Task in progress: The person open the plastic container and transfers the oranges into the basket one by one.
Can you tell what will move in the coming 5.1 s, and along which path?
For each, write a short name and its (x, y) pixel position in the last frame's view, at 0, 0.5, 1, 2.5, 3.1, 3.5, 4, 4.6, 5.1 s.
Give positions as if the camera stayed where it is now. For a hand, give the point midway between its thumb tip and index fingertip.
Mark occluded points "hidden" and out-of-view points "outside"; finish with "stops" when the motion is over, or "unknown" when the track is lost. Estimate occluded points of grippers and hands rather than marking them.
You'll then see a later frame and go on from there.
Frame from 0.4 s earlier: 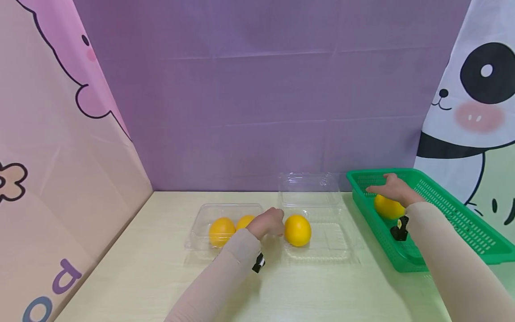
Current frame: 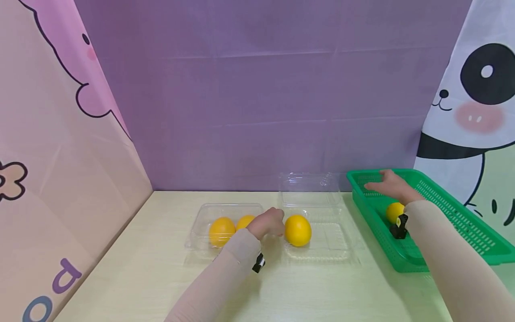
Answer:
right hand: (363, 178) (355, 175) (343, 177) (309, 197) (301, 208) (295, 214) (291, 220) (287, 224) (286, 226)

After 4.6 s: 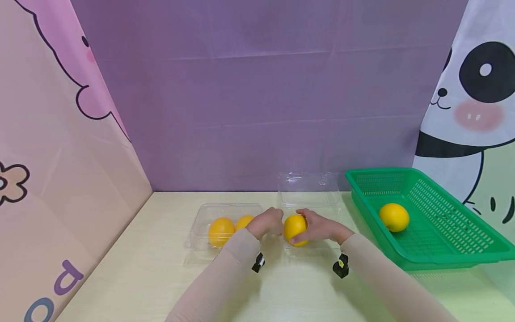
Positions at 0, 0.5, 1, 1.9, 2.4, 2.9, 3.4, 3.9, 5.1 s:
orange: (296, 230) (295, 230) (296, 229) (302, 221) (304, 215) (312, 208) (322, 199) (332, 190) (352, 183)
right hand: (286, 224) (285, 226) (286, 225) (292, 218) (295, 212) (301, 206) (312, 197) (322, 188) (342, 180)

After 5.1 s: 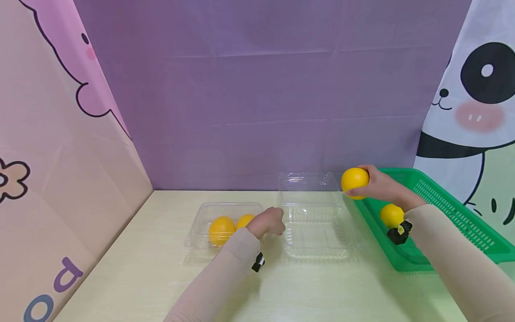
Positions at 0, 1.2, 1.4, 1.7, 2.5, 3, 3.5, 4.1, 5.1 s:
orange: (355, 182) (373, 186) (375, 186) (377, 188) (420, 211) stops
right hand: (343, 180) (361, 181) (363, 182) (365, 184) (367, 184) (366, 177) (355, 173) (347, 172) (337, 174)

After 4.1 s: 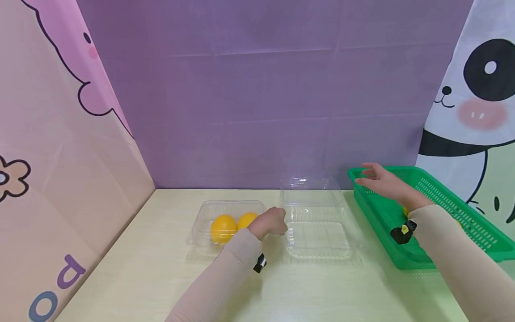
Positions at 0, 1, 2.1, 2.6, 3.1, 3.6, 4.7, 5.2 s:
left hand: (274, 227) (275, 227) (277, 211) (268, 207) (257, 206) (245, 205) (219, 208) (206, 209)
right hand: (348, 171) (338, 172) (316, 185) (302, 192) (286, 201) (272, 206) (254, 216) (251, 219)

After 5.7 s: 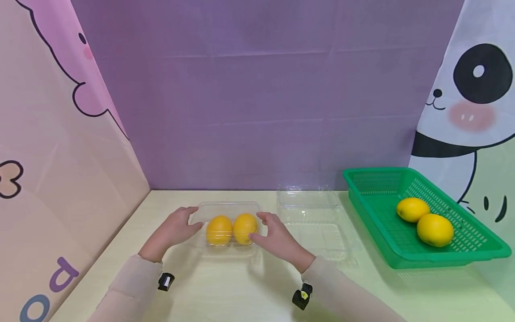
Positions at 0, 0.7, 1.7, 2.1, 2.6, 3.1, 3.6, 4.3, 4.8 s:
right hand: (247, 222) (246, 224) (247, 234) stops

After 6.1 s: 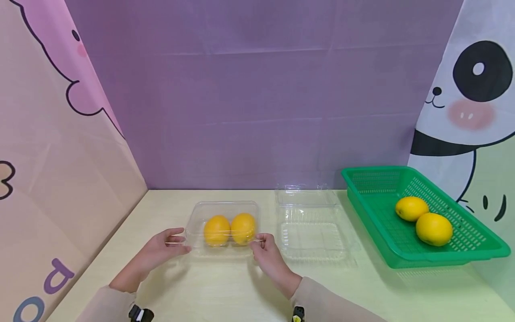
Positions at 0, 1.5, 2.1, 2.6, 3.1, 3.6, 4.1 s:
left hand: (182, 236) (183, 240) (183, 241) (185, 233) (195, 233) (200, 234) (199, 233)

